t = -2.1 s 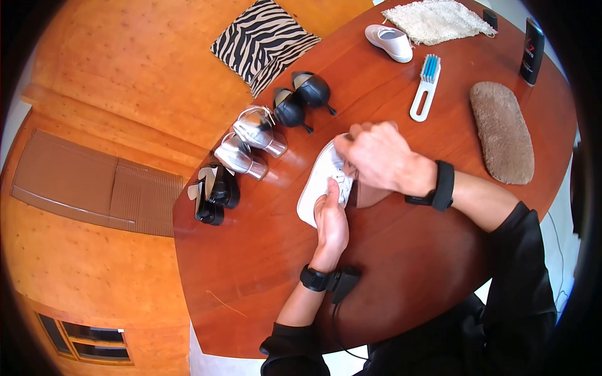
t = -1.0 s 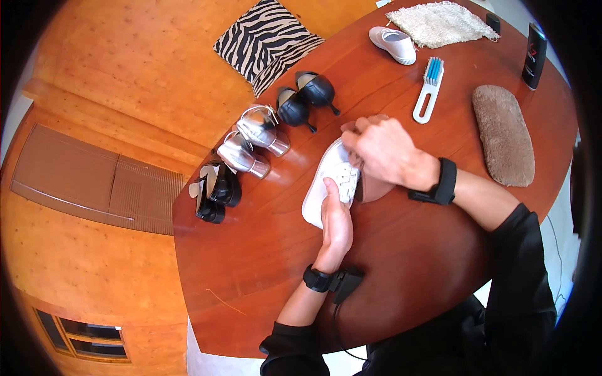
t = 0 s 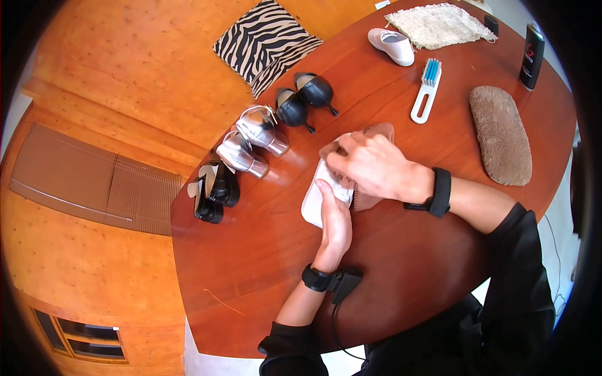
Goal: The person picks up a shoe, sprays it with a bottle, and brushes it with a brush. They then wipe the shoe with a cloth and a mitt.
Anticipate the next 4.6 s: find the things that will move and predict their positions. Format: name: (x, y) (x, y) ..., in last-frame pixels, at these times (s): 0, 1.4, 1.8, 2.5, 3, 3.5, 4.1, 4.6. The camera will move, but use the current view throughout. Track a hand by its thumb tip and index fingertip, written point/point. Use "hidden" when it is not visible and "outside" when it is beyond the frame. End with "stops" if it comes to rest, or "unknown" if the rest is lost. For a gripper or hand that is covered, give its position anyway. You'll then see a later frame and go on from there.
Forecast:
white lace-up sneaker: (325, 184) (324, 195) (331, 184) (330, 183) (328, 176) (329, 176) (318, 180) (342, 179)
brown cloth: (363, 169) (361, 174) (376, 172) (373, 175) (372, 177) (374, 179) (370, 190) (378, 175)
left hand: (313, 178)/(332, 160) (354, 190)/(367, 180) (337, 183)/(358, 192) (322, 178)/(350, 169) (300, 172)/(334, 161) (332, 177)/(337, 170) (341, 186)/(330, 184) (361, 211)/(346, 205)
right hand: (347, 176)/(340, 162) (347, 189)/(335, 175) (364, 145)/(363, 135) (359, 152)/(359, 141) (354, 180)/(353, 170) (364, 153)/(364, 143) (356, 187)/(351, 175) (365, 153)/(365, 145)

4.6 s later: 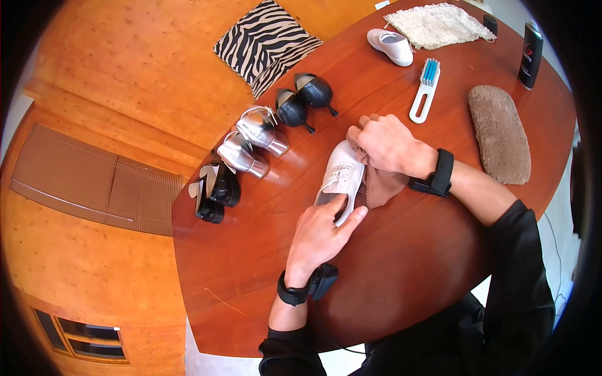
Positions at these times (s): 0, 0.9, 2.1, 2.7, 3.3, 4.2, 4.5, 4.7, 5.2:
white lace-up sneaker: (341, 179) (337, 186) (326, 174) (300, 179) (290, 174) (297, 167) (322, 172) (322, 173) (345, 183)
brown cloth: (377, 175) (372, 183) (378, 197) (356, 186) (353, 192) (347, 168) (369, 158) (374, 151) (379, 135)
left hand: (360, 210)/(345, 204) (356, 220)/(338, 208) (293, 192)/(328, 175) (225, 192)/(303, 156) (215, 198)/(275, 158) (219, 197)/(269, 155) (221, 200)/(300, 156) (210, 209)/(300, 158) (355, 256)/(347, 208)
right hand: (364, 153)/(364, 145) (356, 171)/(352, 161) (356, 230)/(351, 217) (341, 211)/(329, 192) (349, 185)/(346, 171) (351, 151)/(345, 137) (359, 135)/(343, 120) (358, 123)/(342, 112) (362, 115)/(354, 102)

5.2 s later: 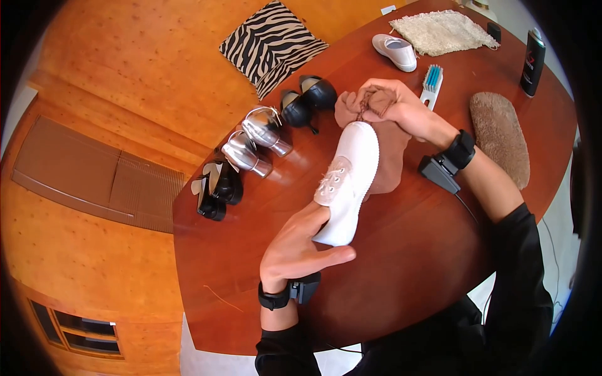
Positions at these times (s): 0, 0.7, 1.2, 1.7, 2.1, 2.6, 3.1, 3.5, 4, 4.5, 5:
white lace-up sneaker: (347, 182) (332, 163) (344, 177) (346, 182) (351, 180) (345, 186) (344, 191) (346, 184) (348, 179) (350, 174) (340, 172)
brown cloth: (382, 137) (353, 193) (374, 172) (373, 174) (382, 174) (361, 173) (356, 174) (373, 174) (378, 174) (386, 175) (376, 180)
left hand: (355, 254)/(348, 208) (379, 231)/(353, 198) (381, 231)/(356, 195) (387, 233)/(358, 192) (388, 237)/(361, 191) (389, 234)/(363, 191) (388, 235)/(363, 194) (385, 233)/(361, 192) (383, 230)/(358, 188) (381, 226)/(357, 182) (373, 220)/(349, 182)
right hand: (365, 118)/(359, 105) (357, 201)/(343, 187) (361, 156)/(358, 146) (360, 164)/(357, 156) (366, 151)/(365, 140) (357, 175)/(354, 167) (354, 182)/(347, 172) (359, 168)/(358, 159) (370, 163)/(369, 151) (378, 145)/(380, 137) (370, 167)/(368, 159)

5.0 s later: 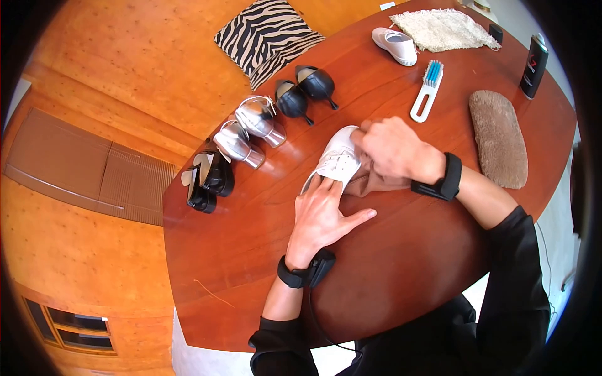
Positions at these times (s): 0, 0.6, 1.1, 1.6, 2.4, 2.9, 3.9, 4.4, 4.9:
brown cloth: (373, 173) (354, 179) (369, 175) (366, 171) (378, 174) (364, 183) (366, 185) (374, 176) (365, 183)
left hand: (370, 214)/(346, 175) (372, 217)/(349, 182) (375, 216)/(351, 175) (379, 222)/(355, 180) (378, 220)/(356, 185) (373, 213)/(355, 177) (367, 211)/(350, 186) (361, 207)/(338, 180) (362, 209)/(339, 190)
right hand: (368, 160)/(366, 151) (354, 184)/(346, 171) (366, 166)/(358, 162) (360, 166)/(349, 159) (365, 148)/(366, 139) (366, 183)/(354, 173) (364, 176)/(360, 169) (385, 160)/(383, 154) (362, 164)/(354, 154)

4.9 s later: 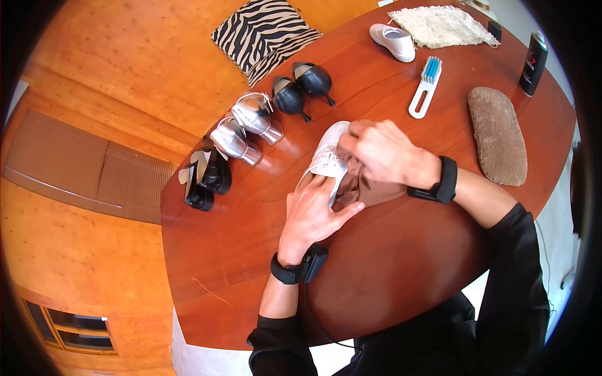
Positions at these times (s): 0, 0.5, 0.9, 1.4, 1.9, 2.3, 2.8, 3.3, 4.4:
white lace-up sneaker: (327, 163) (329, 165) (331, 170) (329, 179) (329, 176) (330, 173) (332, 178) (331, 174) (333, 171)
brown cloth: (363, 180) (365, 180) (368, 175) (364, 183) (364, 175) (368, 184) (366, 174) (369, 186) (362, 199)
left hand: (360, 206)/(337, 187) (360, 208)/(341, 182) (350, 209)/(326, 198) (315, 181)/(334, 186) (304, 171)/(328, 190) (310, 173)/(327, 191) (316, 175)/(332, 196) (315, 175)/(327, 199) (321, 176)/(324, 203)
right hand: (360, 160)/(352, 150) (359, 161)/(355, 151) (359, 155)/(357, 146) (352, 172)/(352, 162) (353, 205)/(348, 194) (349, 233)/(346, 222) (357, 148)/(356, 132) (354, 213)/(350, 201) (351, 226)/(348, 212)

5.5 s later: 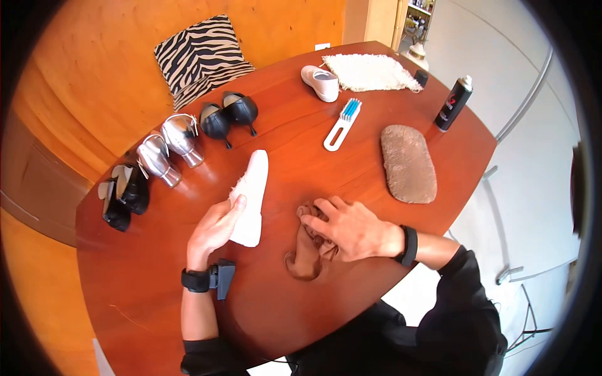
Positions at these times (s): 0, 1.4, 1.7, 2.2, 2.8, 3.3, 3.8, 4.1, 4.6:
white lace-up sneaker: (248, 198) (249, 201) (248, 201) (253, 200) (251, 199) (245, 210) (249, 180) (247, 183) (254, 187)
brown cloth: (311, 243) (378, 111) stops
fuzzy brown and cream polishing mitt: (408, 164) (408, 164) (408, 164) (408, 164) (325, 131) (278, 172) (299, 210) (296, 193) (303, 218)
left hand: (241, 196)/(248, 212) (251, 200)/(252, 211) (253, 201)/(253, 210) (260, 207)/(254, 211) (234, 188)/(250, 196) (219, 184)/(251, 194) (230, 190)/(257, 190) (232, 195)/(254, 192) (230, 199)/(255, 196)
right hand: (325, 248)/(308, 217) (384, 88)/(406, 87) (418, 124)/(438, 120) (418, 159)/(430, 145) (364, 150)/(347, 127) (278, 195)/(261, 181) (277, 244)/(261, 227) (271, 218)/(260, 201) (277, 252)/(262, 229)

